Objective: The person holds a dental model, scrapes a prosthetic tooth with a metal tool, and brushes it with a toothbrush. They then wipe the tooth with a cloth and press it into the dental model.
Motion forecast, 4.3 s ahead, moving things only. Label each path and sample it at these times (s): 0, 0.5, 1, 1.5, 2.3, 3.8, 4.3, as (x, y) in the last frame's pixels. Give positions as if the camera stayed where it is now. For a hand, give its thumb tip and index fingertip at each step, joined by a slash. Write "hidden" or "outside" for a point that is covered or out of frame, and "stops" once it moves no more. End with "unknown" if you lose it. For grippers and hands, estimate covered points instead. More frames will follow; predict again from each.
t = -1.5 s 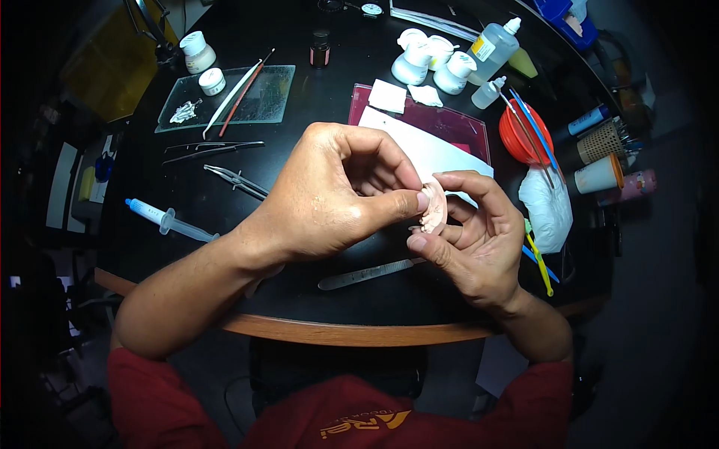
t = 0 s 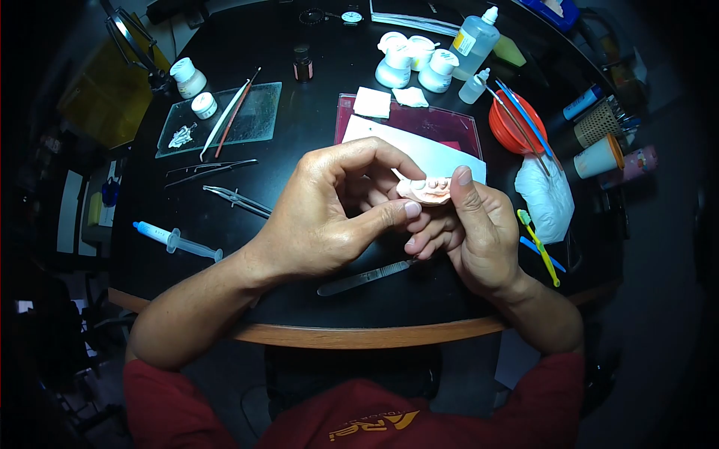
left hand: (411, 209)/(416, 181) (412, 208)/(414, 172) (413, 211)/(417, 181) (411, 209)/(415, 179) (410, 211)/(420, 167) (411, 213)/(418, 183) (408, 213)/(416, 183)
right hand: (469, 169)/(410, 196) (467, 170)/(410, 197) (465, 170)/(409, 199) (467, 170)/(409, 197) (468, 170)/(409, 198) (453, 200)/(420, 174) (448, 199)/(419, 175)

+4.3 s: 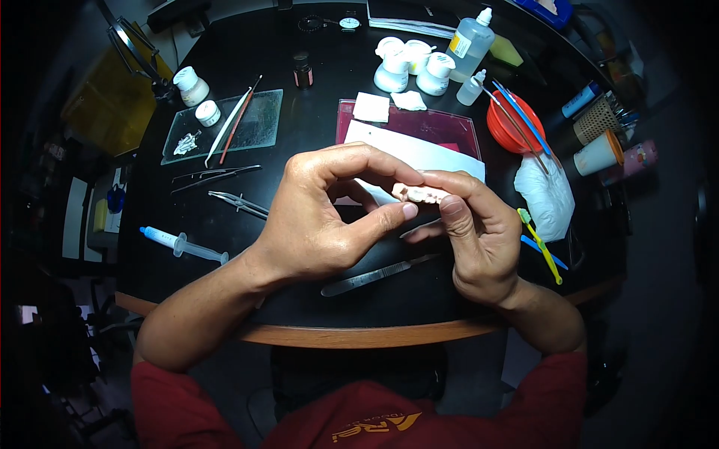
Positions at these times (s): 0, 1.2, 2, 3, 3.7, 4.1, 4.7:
pinkish dental model with prosthetic teeth: (421, 194) (421, 196) (426, 202) (426, 202) (427, 207) stops
left hand: (407, 213)/(414, 184) (408, 218)/(415, 188) (417, 221)/(418, 194) (418, 224)/(421, 195) (412, 229)/(420, 197) (413, 232)/(417, 196) (415, 232)/(414, 201)
right hand: (445, 198)/(417, 176) (449, 198)/(415, 181) (458, 193)/(416, 197) (458, 191)/(417, 200) (459, 197)/(419, 197) (459, 204)/(422, 196) (455, 198)/(421, 200)

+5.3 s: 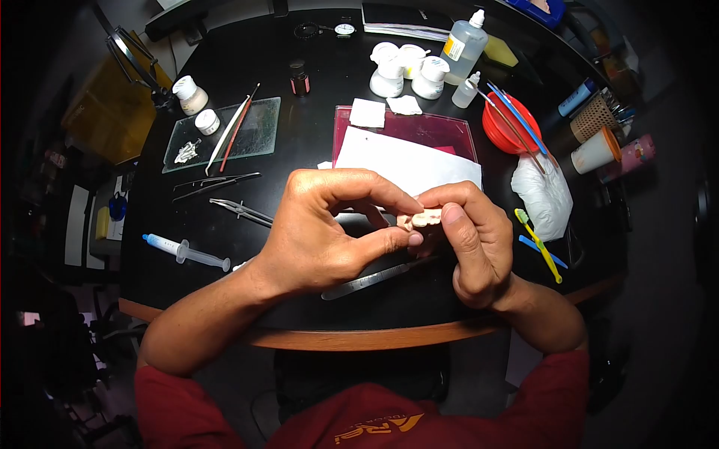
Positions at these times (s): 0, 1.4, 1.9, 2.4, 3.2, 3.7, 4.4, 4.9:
right hand: (453, 208)/(419, 205) (451, 200)/(415, 215) (451, 204)/(415, 215) (433, 226)/(418, 216) (434, 239)/(418, 221) (436, 238)/(417, 219) (434, 232)/(414, 220) (432, 238)/(413, 219)

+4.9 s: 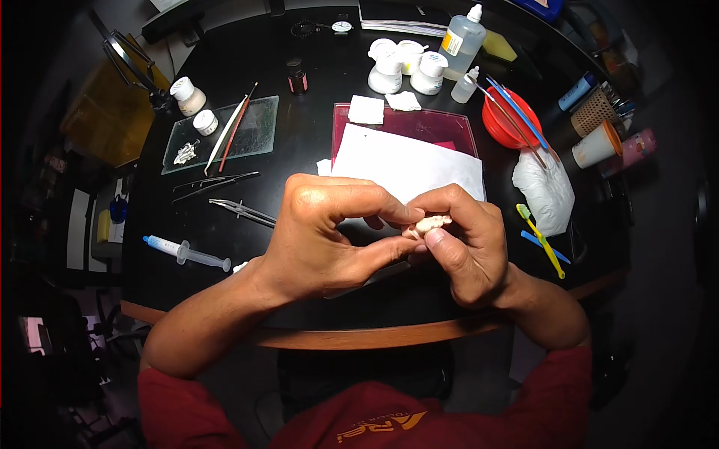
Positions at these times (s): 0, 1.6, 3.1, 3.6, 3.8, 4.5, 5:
pinkish dental model with prosthetic teeth: (428, 224) (425, 222) (426, 227) (427, 209) (427, 211) stops
right hand: (433, 234)/(414, 216) (434, 220)/(407, 221) (452, 219)/(409, 221) (457, 203)/(417, 204) (454, 206)/(416, 205) (455, 221)/(412, 199) (454, 219)/(407, 193)

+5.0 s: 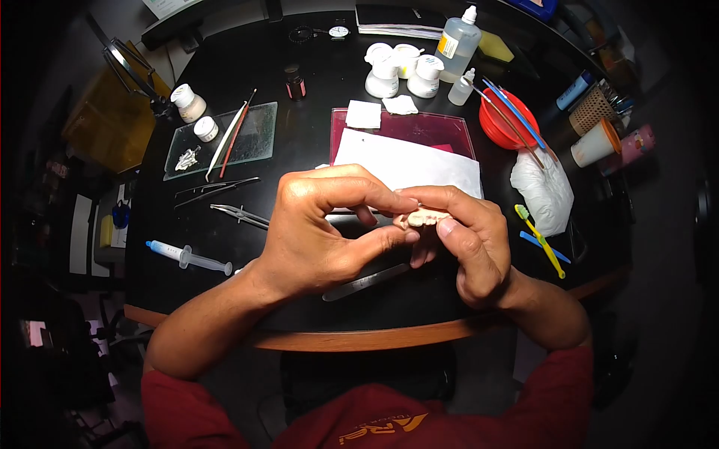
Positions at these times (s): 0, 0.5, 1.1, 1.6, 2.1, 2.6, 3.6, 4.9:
pinkish dental model with prosthetic teeth: (424, 218) (423, 218) (421, 215) (419, 210) (380, 146) (375, 163) (405, 191) (410, 193)
flat-handled metal scalpel: (381, 276) (381, 276) (381, 276) (381, 276) (378, 277) (392, 274) (510, 195) (487, 239)
left hand: (403, 239)/(408, 208) (404, 237)/(409, 207) (402, 233)/(407, 204) (400, 218)/(407, 198) (369, 159)/(366, 142) (370, 172)/(361, 154) (396, 205)/(399, 180) (407, 219)/(398, 183)
right hand: (449, 221)/(403, 196) (446, 218)/(401, 195) (443, 222)/(403, 187) (436, 216)/(397, 183) (398, 275)/(391, 259) (403, 279)/(394, 277) (479, 201)/(509, 169) (445, 224)/(466, 209)

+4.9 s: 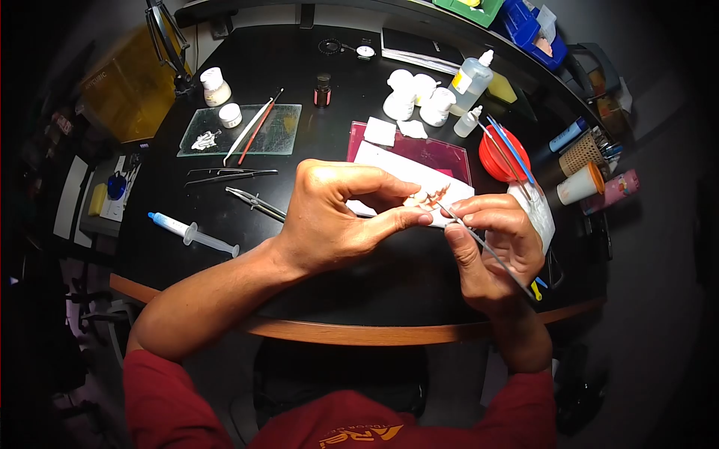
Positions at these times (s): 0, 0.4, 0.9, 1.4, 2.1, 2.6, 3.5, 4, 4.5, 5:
flat-handled metal scalpel: (483, 247) (483, 257) (479, 256) (477, 257) (474, 259) (472, 263) (470, 269) (474, 268) (471, 270) (467, 270)
right hand: (452, 229)/(471, 217) (455, 237)/(474, 230) (448, 236)/(466, 231) (448, 236)/(463, 232) (447, 235)/(462, 234) (450, 240)/(465, 241) (441, 244)/(461, 244) (443, 244)/(465, 242) (442, 246)/(462, 246) (450, 244)/(460, 244)

